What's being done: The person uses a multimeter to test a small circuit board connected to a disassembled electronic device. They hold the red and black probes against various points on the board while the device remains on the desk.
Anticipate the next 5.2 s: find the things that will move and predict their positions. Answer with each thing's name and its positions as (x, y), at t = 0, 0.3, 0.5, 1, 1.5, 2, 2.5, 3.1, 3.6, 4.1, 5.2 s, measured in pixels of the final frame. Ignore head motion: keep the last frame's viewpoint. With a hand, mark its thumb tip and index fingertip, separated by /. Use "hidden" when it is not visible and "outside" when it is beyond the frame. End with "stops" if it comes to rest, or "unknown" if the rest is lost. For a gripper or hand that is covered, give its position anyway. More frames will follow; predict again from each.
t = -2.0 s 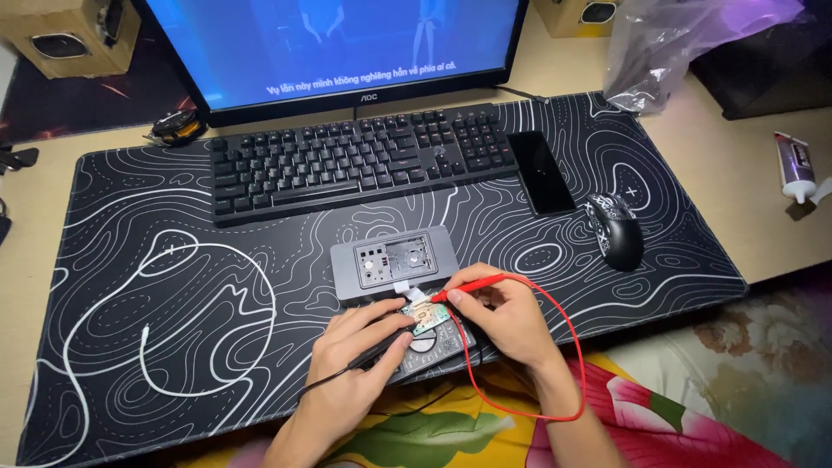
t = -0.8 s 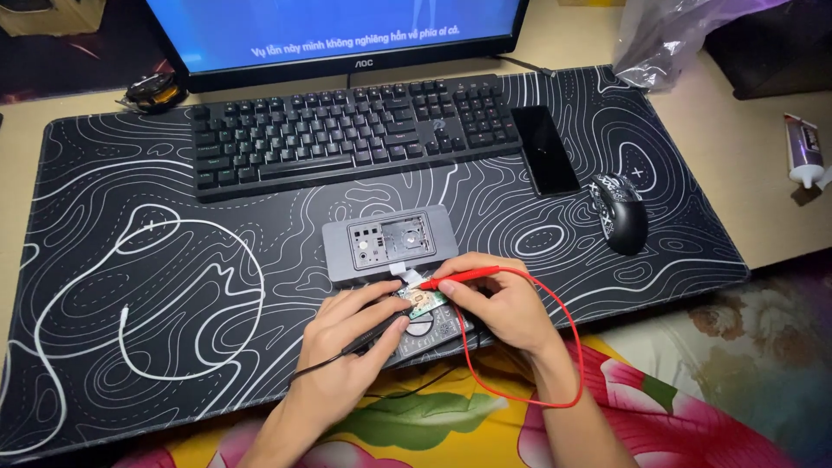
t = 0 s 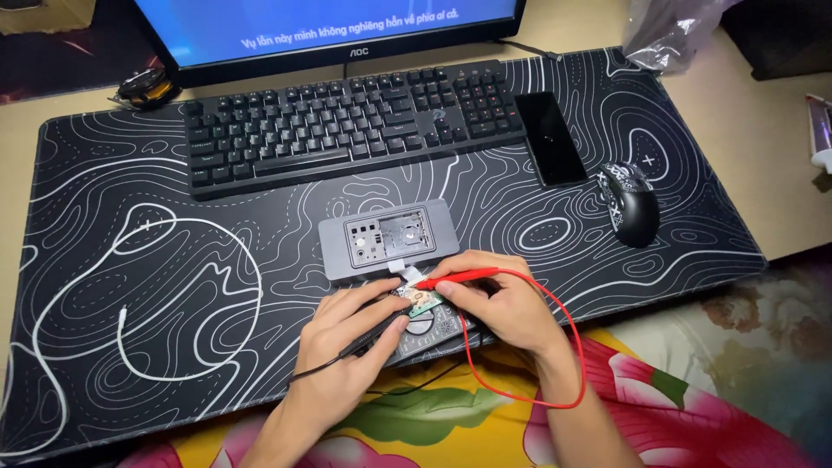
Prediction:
red multimeter probe: (458, 277) (462, 273) (463, 272) (464, 273) (635, 183) (648, 187) (648, 188) (637, 191) (641, 191) stops
right hand: (438, 285)/(431, 281) (445, 278)/(435, 280) (446, 278)/(437, 279) (448, 278)/(438, 274) (588, 204)/(608, 169) (613, 205)/(619, 175) (615, 205)/(621, 176) (603, 211)/(605, 182) (607, 208)/(610, 180) (608, 203)/(613, 176) (611, 206)/(619, 177)

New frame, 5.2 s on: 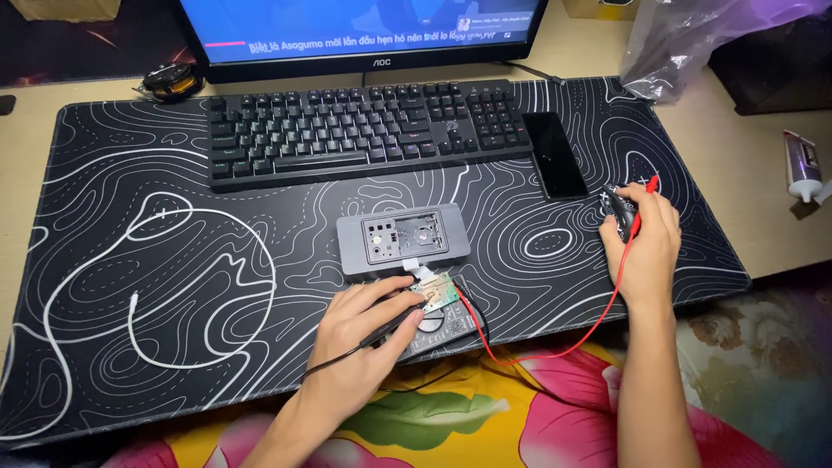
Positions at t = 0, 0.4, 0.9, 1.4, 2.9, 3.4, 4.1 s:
red multimeter probe: (643, 205) (648, 207) (648, 207) (648, 205) (644, 200) (542, 230) (504, 261)
black multimeter probe: (389, 329) (389, 328) (389, 328) (389, 328) (407, 316) (417, 320) (416, 316)
small green circuit board: (437, 291) (437, 292) (437, 292) (437, 291) (435, 287) (454, 293) (455, 289)
left hand: (416, 316)/(421, 302) (416, 316)/(422, 300) (417, 315)/(422, 300) (417, 316)/(423, 301) (424, 308)/(429, 297) (439, 311)/(447, 298) (439, 306)/(445, 295)
right hand: (611, 220)/(618, 193) (618, 217)/(626, 191) (618, 215)/(624, 191) (616, 214)/(624, 189) (601, 211)/(627, 179) (522, 234)/(520, 220) (486, 268)/(481, 270)

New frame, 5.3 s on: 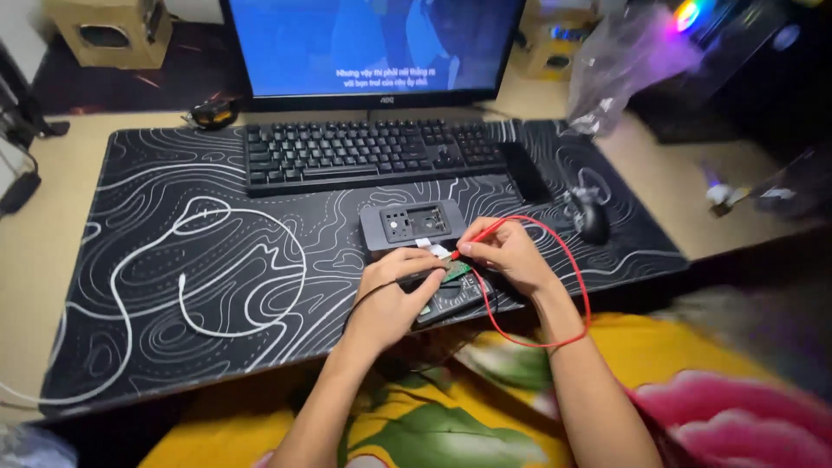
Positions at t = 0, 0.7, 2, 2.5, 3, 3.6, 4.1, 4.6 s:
red multimeter probe: (477, 239) (487, 245) (488, 249) (484, 253) (486, 252) stops
right hand: (457, 250)/(461, 247) (462, 254)/(461, 255) (469, 254)/(466, 257) (464, 259)/(461, 261) (467, 257)/(464, 260) stops

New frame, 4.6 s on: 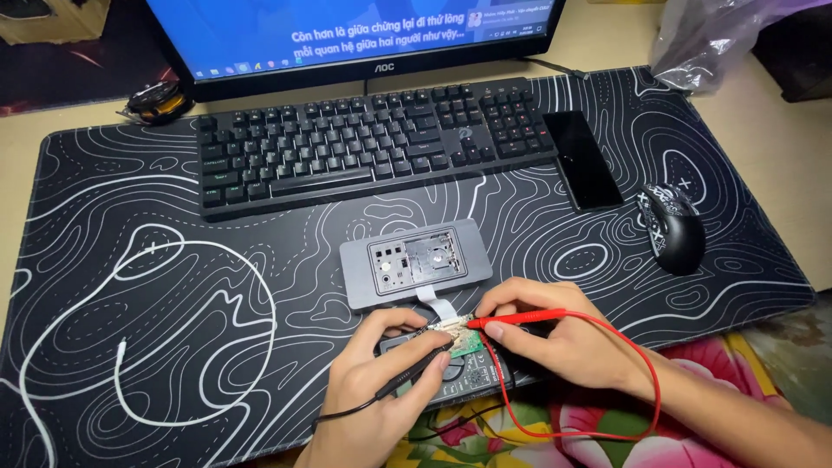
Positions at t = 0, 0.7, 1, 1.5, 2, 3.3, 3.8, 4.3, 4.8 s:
red multimeter probe: (517, 319) (512, 320) (513, 321) (507, 322) (506, 324) (536, 316) (607, 213) (664, 194) (664, 197)
right hand: (488, 325)/(481, 325) (486, 327)/(474, 326) (485, 327)/(475, 327) (482, 330)/(469, 327) (480, 330)/(468, 328) (504, 318)/(487, 312) (574, 252)/(577, 199) (650, 228)/(650, 185) (650, 230)/(648, 188)

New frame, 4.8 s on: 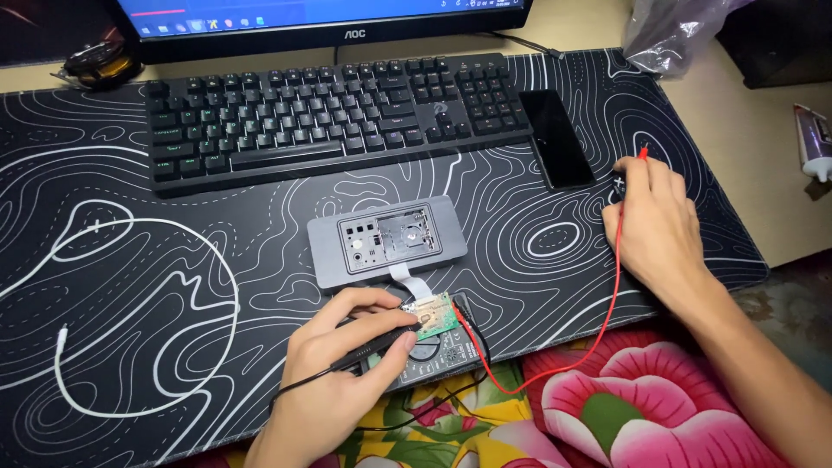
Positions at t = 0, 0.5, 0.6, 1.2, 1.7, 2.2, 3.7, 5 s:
red multimeter probe: (634, 175) (634, 175) (635, 175) (625, 169) (512, 261) (502, 313) (486, 313) (488, 287)
right hand: (620, 208)/(619, 167) (620, 208)/(620, 167) (620, 208)/(620, 167) (605, 197)/(611, 157) (496, 276)/(472, 248) (476, 317)/(461, 312) (469, 323)/(452, 315) (471, 296)/(460, 304)

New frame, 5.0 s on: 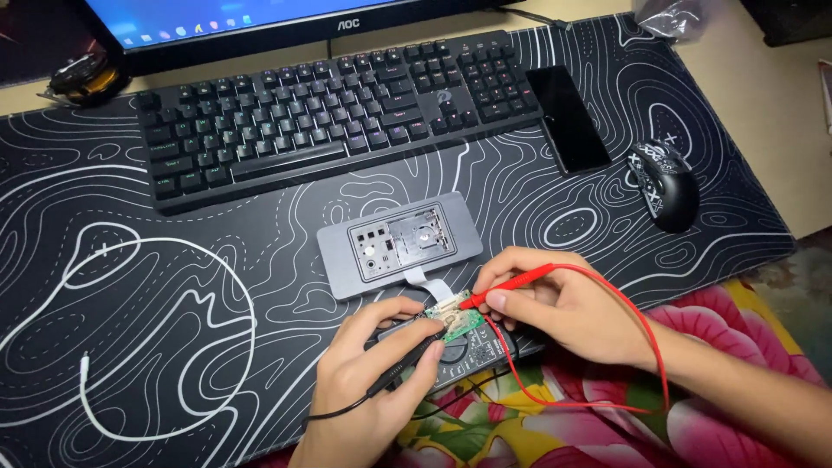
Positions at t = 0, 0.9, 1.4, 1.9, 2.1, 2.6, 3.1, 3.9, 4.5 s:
red multimeter probe: (507, 286) (480, 299) (484, 304) (489, 304) (490, 306) (486, 316) (489, 309) (489, 308) (480, 308)
black multimeter probe: (403, 365) (372, 372) (372, 373) stops
small green circuit board: (456, 317) (432, 325) stops
left hand: (436, 346)/(440, 328) (409, 348)/(414, 333) stops
right hand: (489, 296)/(479, 304) (465, 307)/(447, 311) (468, 315)/(448, 314) (472, 312)/(455, 311) (472, 311)/(454, 308) (457, 328)/(443, 319) (461, 320)/(455, 313) (458, 317)/(456, 312) (455, 318)/(449, 309)

